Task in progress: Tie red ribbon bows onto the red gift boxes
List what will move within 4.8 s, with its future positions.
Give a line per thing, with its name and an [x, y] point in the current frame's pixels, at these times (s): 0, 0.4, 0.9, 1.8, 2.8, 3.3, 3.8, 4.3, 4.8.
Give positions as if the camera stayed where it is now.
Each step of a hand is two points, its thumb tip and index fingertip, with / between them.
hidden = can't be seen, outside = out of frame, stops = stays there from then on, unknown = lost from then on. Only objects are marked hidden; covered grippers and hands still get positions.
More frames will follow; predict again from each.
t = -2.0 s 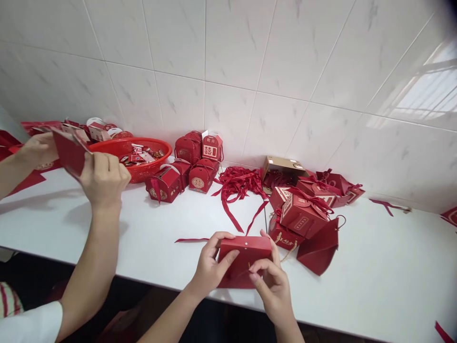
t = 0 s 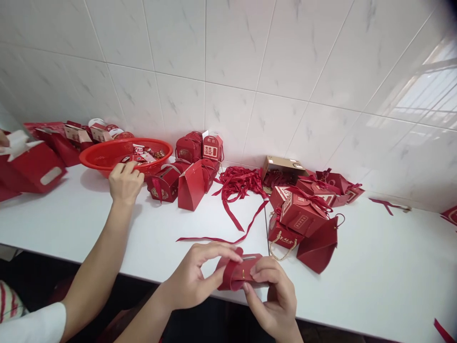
red tapered gift box: [241, 272] [241, 276] [237, 278] [233, 287] [268, 269] [300, 261] stops
short red handle strap: [234, 272] [234, 273] [232, 277] [230, 274] [279, 252] [304, 240] stops
short red handle strap: hidden hidden hidden hidden hidden hidden [265, 180] [242, 265] [242, 276]
left hand: [229, 267]/[241, 260] [235, 265]/[242, 261] [235, 274]/[242, 275] [232, 270]/[237, 261] unknown
right hand: [249, 282]/[254, 283] [248, 281]/[253, 280] [248, 279]/[252, 279] [248, 272]/[237, 267] [289, 258]/[286, 255] unknown

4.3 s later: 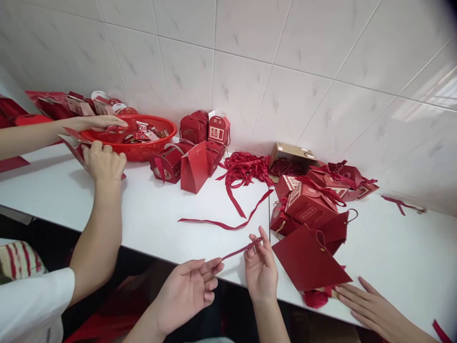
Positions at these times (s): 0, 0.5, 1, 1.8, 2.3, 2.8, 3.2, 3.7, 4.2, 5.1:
red tapered gift box: [194, 168] [194, 168] [194, 168] [195, 167] [242, 257] [241, 262] [241, 266] [241, 266] [241, 267] [235, 271]
short red handle strap: [241, 251] [240, 261] [224, 310] [238, 301] hidden hidden hidden hidden hidden [225, 244]
left hand: [208, 264]/[219, 261] [214, 269]/[225, 272] [233, 267]/[236, 266] [197, 164]/[179, 151] [224, 246]/[215, 228] [232, 251]/[235, 247] [234, 254]/[236, 251] [233, 253]/[234, 252] [237, 263]/[235, 252] [225, 234]/[218, 228]
right hand: [249, 246]/[254, 232] [262, 246]/[256, 236] [239, 272]/[239, 268] [242, 286]/[242, 279] [251, 263]/[247, 264] [244, 261]/[241, 260] [245, 262]/[240, 259] [247, 262]/[240, 259] [247, 254]/[256, 239] [241, 273]/[252, 275]

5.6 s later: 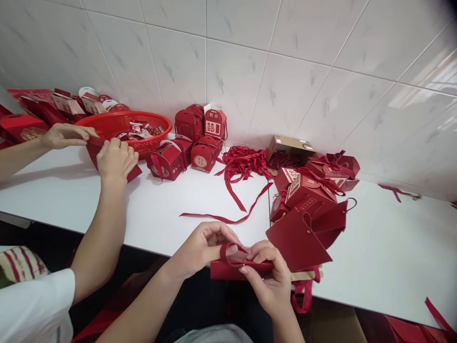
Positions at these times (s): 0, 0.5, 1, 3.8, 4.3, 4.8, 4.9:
red tapered gift box: [239, 268] [237, 271] [239, 267] hidden hidden [351, 174] [351, 174]
short red handle strap: [230, 253] [231, 258] [232, 268] hidden hidden hidden hidden
bunch of red ribbon and tan straps: [303, 287] [303, 287] [303, 287] [303, 287] [311, 274] [270, 256] [260, 251]
left hand: [239, 247]/[236, 245] [240, 255]/[238, 255] [240, 266]/[243, 262] [214, 233]/[215, 232] stops
right hand: [244, 264]/[256, 266] [245, 263]/[255, 263] [246, 262]/[256, 262] [339, 289]/[346, 269] [311, 279]/[310, 271] unknown

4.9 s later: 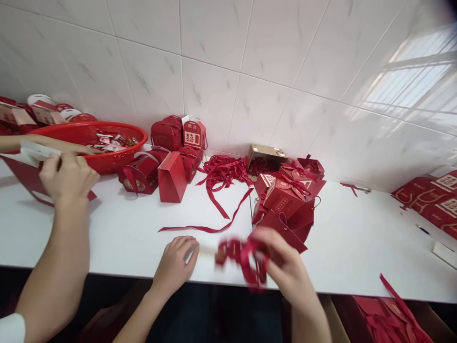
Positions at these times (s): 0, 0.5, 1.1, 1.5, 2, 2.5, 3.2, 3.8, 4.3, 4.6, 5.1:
red tapered gift box: [282, 234] [287, 228] [301, 224] stops
short red handle strap: [283, 219] [294, 211] [307, 205] stops
red tapered gift box with window: [172, 177] [172, 177] [172, 177] [205, 225] [220, 263] [216, 264] [212, 237] [213, 236] [219, 231] [216, 229] [213, 231]
bunch of red ribbon and tan straps: [241, 257] [218, 183] stops
tan handle strap: hidden hidden hidden hidden hidden hidden hidden hidden [242, 275] [240, 293] [228, 263]
long red satin ribbon: hidden hidden hidden hidden hidden hidden [242, 200] [255, 221] [213, 266] stops
left hand: [196, 249]/[198, 248] [193, 250]/[197, 250] [176, 206]/[159, 195] [184, 206]/[183, 197] [206, 267]/[200, 233] [203, 259]/[209, 256] [203, 226]/[207, 221] [205, 220]/[206, 219] [222, 245]/[229, 237] [237, 270]/[241, 273] [221, 294]/[225, 297]
right hand: [256, 265]/[251, 247] [256, 239]/[255, 221] [225, 267]/[217, 266] [235, 256]/[236, 242] [235, 254]/[241, 233] [217, 196]/[214, 195] [256, 192]/[253, 191] [264, 215]/[265, 215] [263, 262]/[263, 253] [247, 288]/[246, 282] [230, 315]/[227, 308]

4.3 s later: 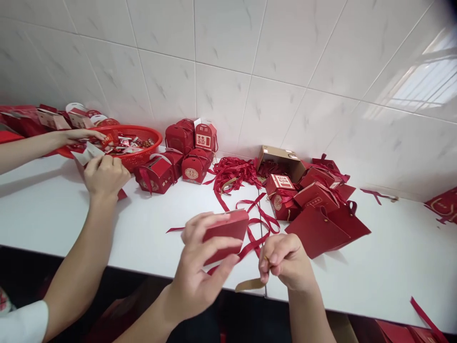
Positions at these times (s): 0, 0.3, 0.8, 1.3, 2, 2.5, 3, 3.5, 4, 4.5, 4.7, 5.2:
red tapered gift box with window: [227, 235] [225, 233] [221, 235] [226, 238] [226, 249] [234, 242] [221, 251] [230, 254] stops
tan handle strap: [250, 284] [248, 303] [236, 269] [229, 248] [233, 244] [224, 234] [204, 238] [217, 263] [215, 261] [216, 262] [214, 260] [213, 260]
left hand: [230, 249]/[238, 242] [245, 278]/[249, 281] [228, 300]/[233, 304] [219, 224]/[209, 206] [224, 233]/[222, 233] [215, 236]/[214, 232] [192, 229]/[178, 208] [225, 258]/[236, 251] [223, 254]/[230, 251] [225, 255]/[232, 253] [223, 254]/[230, 253] [221, 254]/[228, 253]
right hand: [272, 273]/[273, 263] [255, 299]/[254, 293] [237, 325]/[233, 318] [238, 240]/[236, 240] [233, 228]/[239, 217] [249, 230]/[257, 230] [237, 256]/[241, 258] [240, 261]/[244, 265] [239, 262]/[243, 264] stops

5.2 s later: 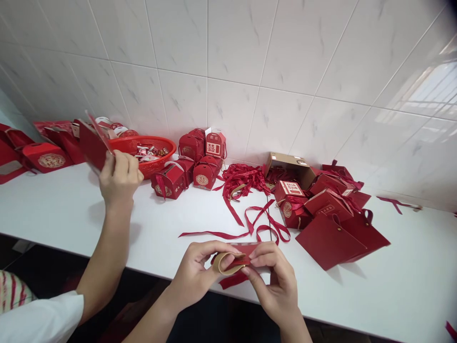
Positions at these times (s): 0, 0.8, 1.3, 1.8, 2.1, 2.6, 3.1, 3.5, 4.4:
red tapered gift box with window: [241, 258] [240, 258] [240, 258] [248, 248] [253, 252] [255, 253] [247, 257] [245, 274] [253, 238]
tan handle strap: [226, 264] [226, 265] [227, 266] [230, 291] [230, 324] [231, 317] [234, 304] [232, 278] [264, 238]
left hand: [234, 258]/[241, 257] [234, 259]/[240, 261] [234, 259]/[241, 261] [239, 284]/[246, 286] [244, 309]/[254, 309] [244, 301]/[253, 303] [240, 294]/[250, 292] [235, 276]/[226, 253] [224, 254]/[219, 233]
right hand: [249, 266]/[253, 267] [249, 265]/[252, 267] [247, 267]/[250, 269] [260, 280]/[257, 295] [267, 297]/[262, 318] [263, 301]/[258, 320] [259, 279]/[260, 295] [250, 270]/[255, 277] [277, 240]/[274, 235]

